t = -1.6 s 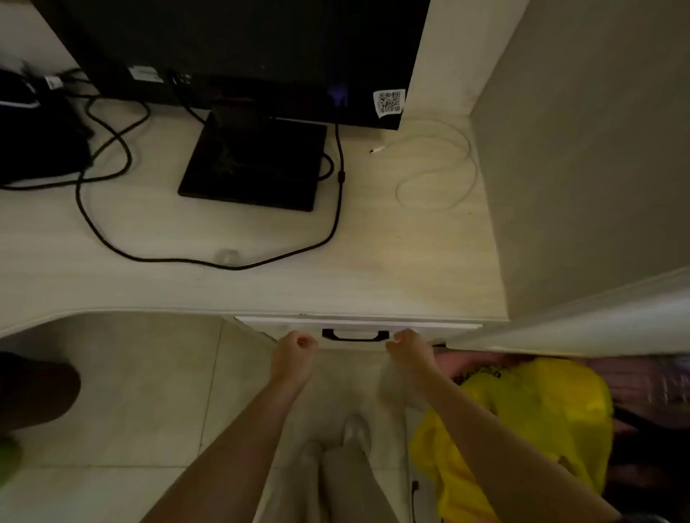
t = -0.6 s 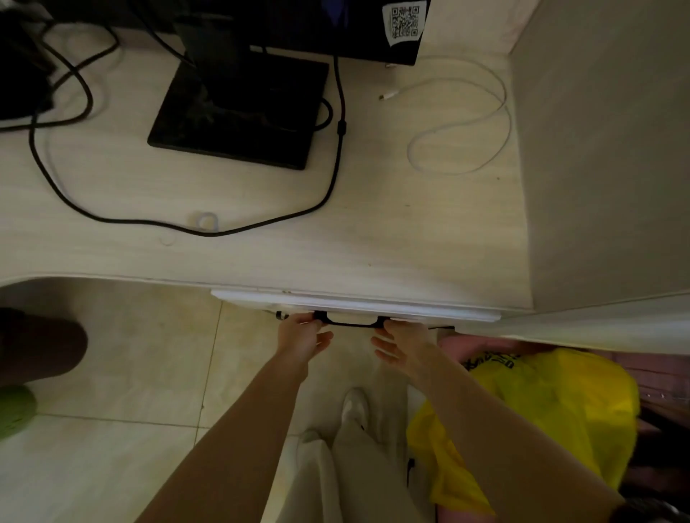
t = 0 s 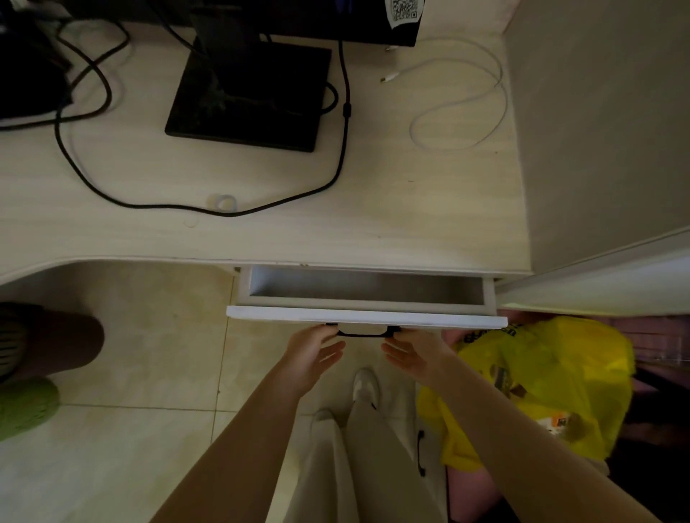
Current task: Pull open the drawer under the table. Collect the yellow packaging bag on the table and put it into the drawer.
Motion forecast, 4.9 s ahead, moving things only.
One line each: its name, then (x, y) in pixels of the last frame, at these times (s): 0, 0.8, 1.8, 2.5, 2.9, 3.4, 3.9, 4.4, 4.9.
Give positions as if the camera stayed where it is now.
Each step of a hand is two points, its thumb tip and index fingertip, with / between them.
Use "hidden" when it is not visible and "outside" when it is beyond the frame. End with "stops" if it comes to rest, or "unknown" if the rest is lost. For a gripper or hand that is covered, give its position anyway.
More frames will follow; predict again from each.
white drawer with black handle: (367, 297) (364, 297) (366, 334) (365, 345) (360, 331) (360, 331) (360, 331) hidden hidden
left hand: (336, 330)/(339, 327) (311, 300)/(294, 305) (298, 402)/(283, 394) (287, 441)/(282, 434) (245, 484)/(246, 464) outside outside outside outside
right hand: (392, 339)/(388, 334) (434, 306)/(437, 313) (430, 419)/(430, 413) (434, 446)/(420, 449) (431, 469)/(422, 448) (252, 469)/(261, 425) outside outside outside

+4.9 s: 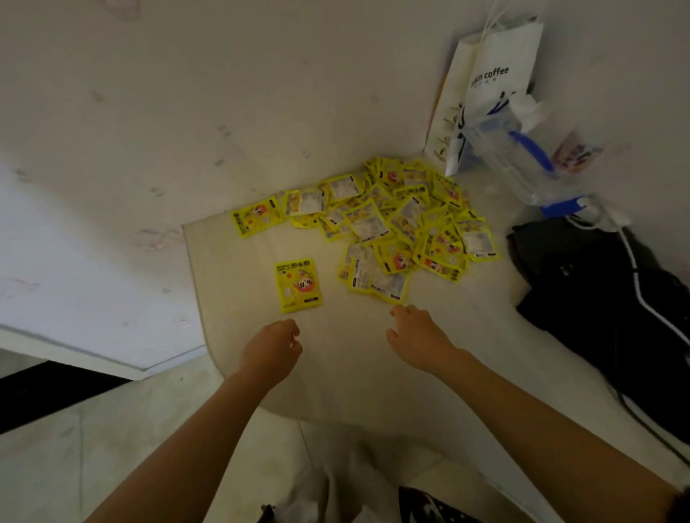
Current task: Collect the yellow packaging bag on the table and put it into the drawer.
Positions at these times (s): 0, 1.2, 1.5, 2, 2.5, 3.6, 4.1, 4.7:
bunch of yellow packets, cartoon side up: (299, 285) (288, 298) (285, 297) (258, 233) (267, 209) (271, 245) (281, 227) (306, 205)
bunch of yellow packets, label side up: (389, 283) (392, 311) (391, 317) (405, 284) (402, 273) (399, 276) (384, 296) (389, 271)
left hand: (297, 339)/(298, 331) (295, 306)/(271, 278) (292, 306)/(271, 282) (262, 240)/(251, 228) (265, 220)/(259, 203) (276, 256)/(259, 234) (285, 239)/(276, 228) (306, 217)/(305, 202)
right hand: (390, 327)/(396, 315) (381, 313)/(415, 296) (380, 316)/(422, 297) (394, 277)/(398, 279) (399, 265)/(405, 268) (397, 275)/(398, 274) (379, 292)/(378, 292) (388, 265)/(389, 264)

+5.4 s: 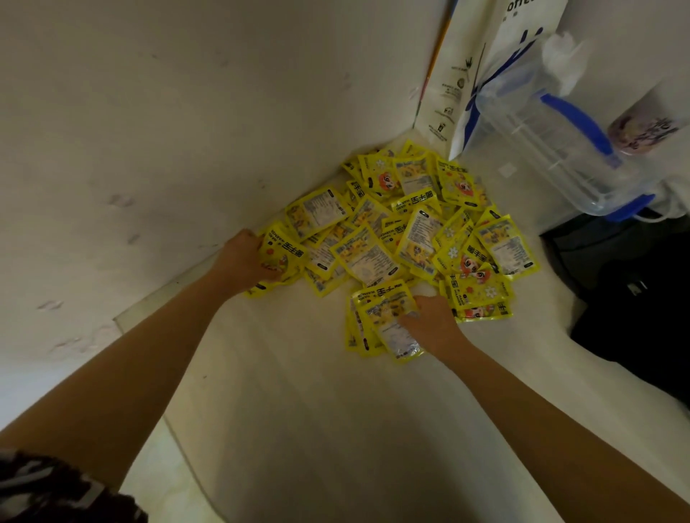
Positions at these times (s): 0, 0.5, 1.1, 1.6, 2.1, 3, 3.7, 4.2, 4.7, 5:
bunch of yellow packets, cartoon side up: (274, 257) (279, 336) (331, 442) outside outside outside outside outside outside outside
bunch of yellow packets, label side up: (388, 319) (424, 343) (463, 466) outside outside outside outside outside outside outside
left hand: (282, 277)/(262, 259) (296, 334)/(288, 322) (347, 445)/(342, 421) outside outside outside outside outside outside outside
right hand: (400, 315)/(396, 316) (429, 338)/(423, 326) (476, 458)/(472, 445) outside outside outside outside outside outside outside

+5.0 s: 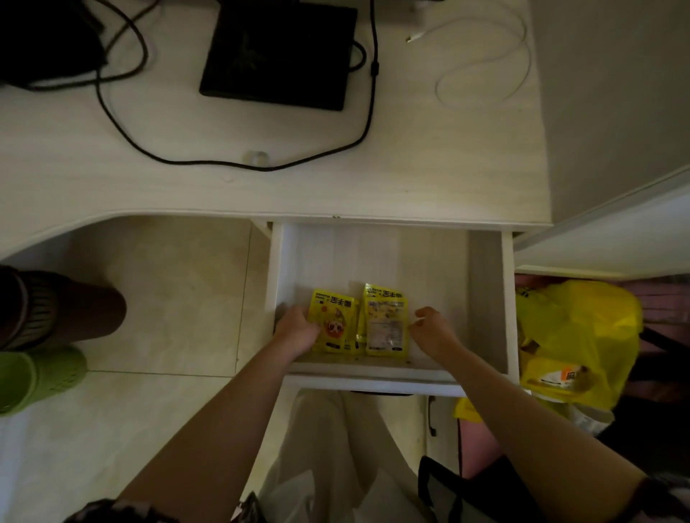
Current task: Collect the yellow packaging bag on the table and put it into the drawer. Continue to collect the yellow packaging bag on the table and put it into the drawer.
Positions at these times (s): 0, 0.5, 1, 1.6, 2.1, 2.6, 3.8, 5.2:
left hand: (322, 322)/(314, 314) (240, 359)/(242, 346) (32, 483)/(36, 463) outside outside outside outside outside
right hand: (413, 325)/(417, 313) (333, 337)/(328, 320) (138, 412)/(144, 387) outside outside outside outside outside

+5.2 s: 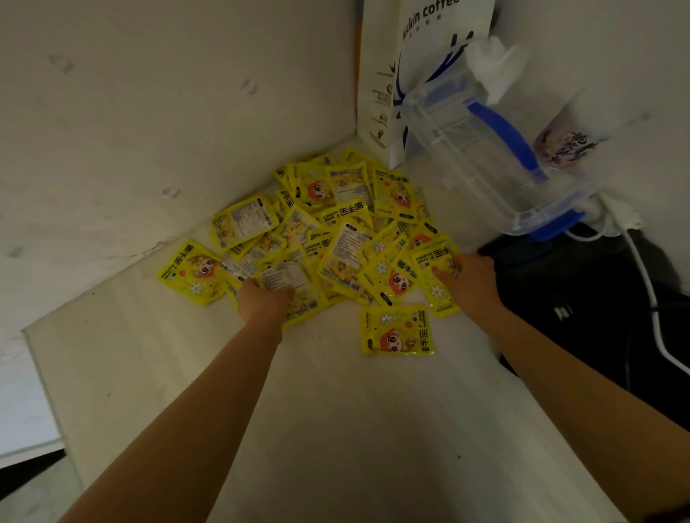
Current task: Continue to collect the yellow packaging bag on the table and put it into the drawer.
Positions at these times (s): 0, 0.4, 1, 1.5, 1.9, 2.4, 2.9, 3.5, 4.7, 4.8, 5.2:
bunch of yellow packets, label side up: (289, 288) (280, 300) (389, 334) (396, 338) (385, 342) (369, 340) (339, 355) (321, 420) outside outside outside
bunch of yellow packets, cartoon side up: (440, 276) (445, 286) (443, 269) (434, 265) (429, 258) (429, 257) (438, 289) (432, 419) outside outside outside
left hand: (291, 287)/(275, 284) (284, 300)/(252, 293) (382, 334)/(376, 318) (387, 335)/(388, 308) (373, 340)/(367, 324) (358, 344)/(354, 332) (336, 357)/(331, 347) (315, 419)/(316, 400) outside outside outside
right hand: (433, 268)/(451, 277) (442, 274)/(463, 264) (442, 262)/(446, 264) (439, 257)/(440, 267) (434, 249)/(442, 258) (429, 250)/(437, 252) (444, 284)/(440, 279) (450, 435)/(446, 419) outside outside outside

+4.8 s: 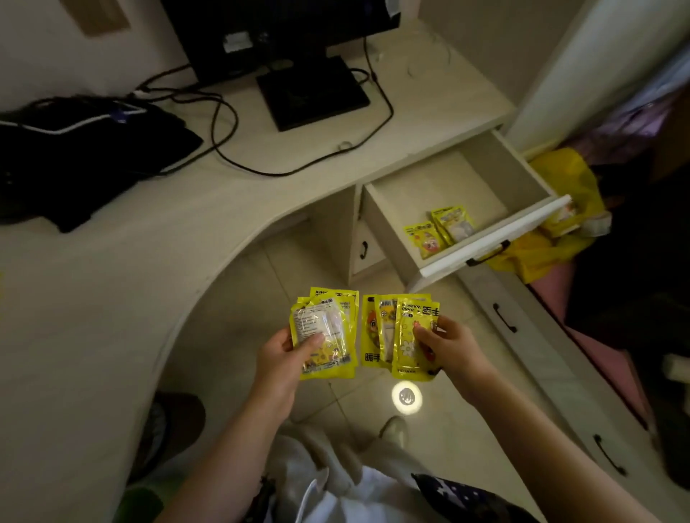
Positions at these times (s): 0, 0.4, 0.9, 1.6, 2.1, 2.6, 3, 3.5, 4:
bunch of yellow packets, label side up: (326, 334) (440, 305) (461, 218) (474, 194) (468, 207) (467, 214) (475, 214) stops
bunch of yellow packets, cartoon side up: (402, 335) (490, 314) (514, 240) (510, 187) (489, 212) (485, 222) (489, 217) (485, 203) (485, 203)
left hand: (323, 338)/(317, 328) (429, 310)/(422, 302) (454, 227)/(438, 218) (470, 205)/(457, 204) (463, 216)/(451, 215) (464, 222)/(451, 223) (460, 223)/(447, 222) (457, 219)/(445, 218) (420, 314)/(408, 313)
right hand: (414, 326)/(411, 323) (518, 303)/(512, 300) (539, 219)/(535, 221) (527, 165)/(527, 167) (496, 190)/(499, 193) (497, 207)/(491, 209) (501, 197)/(505, 203) (495, 185)/(486, 186) (433, 260)/(422, 262)

